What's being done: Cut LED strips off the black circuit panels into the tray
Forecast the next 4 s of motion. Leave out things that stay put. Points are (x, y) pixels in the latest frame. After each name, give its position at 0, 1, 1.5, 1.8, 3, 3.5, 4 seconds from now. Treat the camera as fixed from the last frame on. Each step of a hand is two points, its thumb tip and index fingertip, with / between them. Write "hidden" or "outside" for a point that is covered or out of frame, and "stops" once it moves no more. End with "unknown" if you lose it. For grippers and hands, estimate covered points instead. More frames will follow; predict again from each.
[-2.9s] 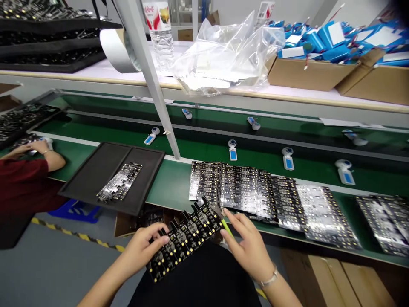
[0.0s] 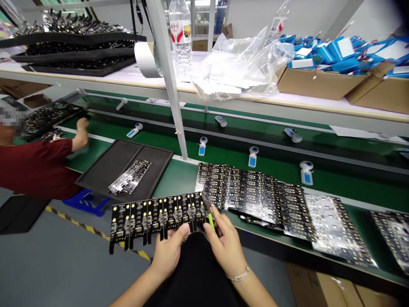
green-handled cutters: (210, 217) (210, 232) (228, 258) (228, 261) (235, 228) (233, 232) (236, 252)
black LED circuit panel: hidden (136, 207) (139, 193) (132, 172) stops
black LED circuit panel: (201, 178) (201, 178) (201, 178) (201, 178) (188, 208) (190, 241) (184, 251)
right hand: (208, 226)/(211, 206) (212, 237)/(209, 219) (231, 263)/(227, 249) (232, 268)/(228, 254) (237, 239)/(238, 217) (236, 238)/(233, 218) (237, 262)/(231, 240)

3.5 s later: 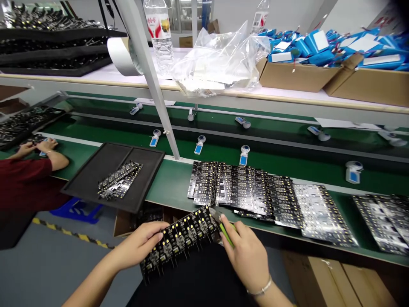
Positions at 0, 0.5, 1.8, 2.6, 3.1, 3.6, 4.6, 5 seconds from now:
green-handled cutters: (223, 229) (227, 248) (205, 219) (206, 233) (228, 252) (229, 260) (210, 194) (191, 197)
black LED circuit panel: (179, 242) (173, 254) (149, 229) (144, 233) (147, 214) (117, 178) stops
black LED circuit panel: hidden hidden hidden hidden hidden hidden (202, 184) (182, 178)
left hand: (161, 235)/(171, 229) (161, 243)/(172, 237) (175, 228)/(184, 247) (175, 225)/(185, 238) (138, 224)/(140, 221) (111, 179)/(106, 176) (185, 183)/(184, 182) (182, 189)/(174, 180)
right hand: (226, 234)/(223, 215) (228, 257)/(222, 236) (203, 227)/(204, 207) (206, 240)/(203, 220) (232, 258)/(226, 247) (231, 265)/(227, 252) (209, 201)/(214, 188) (191, 204)/(189, 192)

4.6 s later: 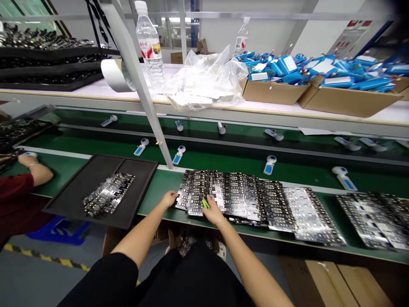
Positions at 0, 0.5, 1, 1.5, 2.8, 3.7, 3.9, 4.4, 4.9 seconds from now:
green-handled cutters: (205, 203) (186, 207) (215, 240) hidden (218, 248) (198, 228) (199, 228) (201, 236) (193, 231)
black LED circuit panel: (197, 193) (177, 188) (173, 185) (167, 199) (175, 243) (164, 247) (164, 246) (146, 242) (150, 211)
left hand: (179, 193)/(178, 192) (176, 199)/(168, 190) (169, 200)/(160, 187) (157, 222)/(156, 198) (151, 269)/(163, 235) (136, 276)/(149, 242) (137, 276)/(151, 242) (128, 270)/(135, 237) (161, 244)/(143, 214)
right hand: (204, 211)/(208, 196) (186, 215)/(183, 202) (214, 249)/(211, 233) unknown

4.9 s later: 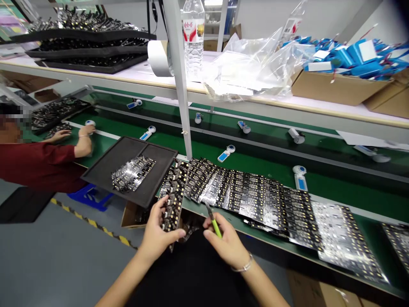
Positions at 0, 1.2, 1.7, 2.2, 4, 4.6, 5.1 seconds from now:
green-handled cutters: (215, 224) (221, 213) (218, 222) (221, 240) (227, 236) (221, 224) (225, 238)
black LED circuit panel: (175, 196) (170, 213) (164, 214) (128, 207) (133, 174) stops
black LED circuit panel: (167, 181) (167, 181) (167, 181) (167, 181) (163, 203) (183, 235) (184, 240)
left hand: (184, 229)/(168, 198) (179, 221)/(180, 221) (176, 220)/(175, 219) (139, 210)/(137, 210) (153, 212)/(152, 205) (155, 245)/(166, 226) (159, 246)/(169, 227)
right hand: (206, 236)/(204, 226) (219, 215)/(222, 197) (215, 226)/(214, 209) (225, 244)/(221, 231) (225, 240)/(223, 225) (218, 228)/(213, 211) (227, 239)/(223, 220)

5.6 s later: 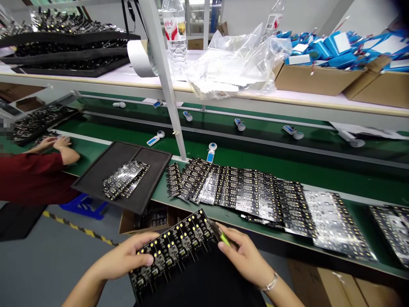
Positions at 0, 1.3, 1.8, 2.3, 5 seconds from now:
green-handled cutters: (223, 238) (222, 243) (207, 224) (209, 220) (216, 227)
black LED circuit panel: (174, 251) (159, 241) (145, 220) (152, 228) (118, 186)
black LED circuit panel: (173, 180) (173, 180) (173, 180) (173, 180) (164, 185)
left hand: (152, 258)/(165, 236) (144, 246)/(153, 228) (166, 220)/(174, 240) (178, 229)/(189, 249) (162, 193)/(163, 195)
right hand: (220, 243)/(214, 224) (224, 245)/(217, 230) (204, 229)/(203, 209) (206, 224)/(205, 205) (211, 230)/(210, 222)

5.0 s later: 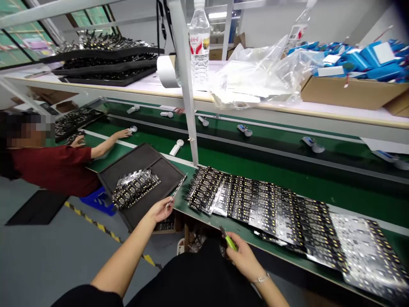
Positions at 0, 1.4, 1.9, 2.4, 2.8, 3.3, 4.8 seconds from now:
green-handled cutters: (229, 241) (227, 251) (224, 250) (228, 251) (228, 252) (234, 253) (250, 272)
black LED circuit panel: (177, 190) (212, 235) (212, 235) (216, 235) (215, 238) (223, 238) (200, 281)
black tray: (141, 183) (134, 180) (138, 183) (143, 186) (144, 181) (144, 185) (153, 186)
left hand: (174, 198)/(174, 200) (139, 203)/(138, 205) unknown
right hand: (224, 244)/(222, 235) (219, 233)/(227, 230) (219, 230)/(225, 227) (222, 231)/(228, 226) (223, 232)/(228, 228) (231, 233)/(236, 229) (249, 280)/(242, 253)

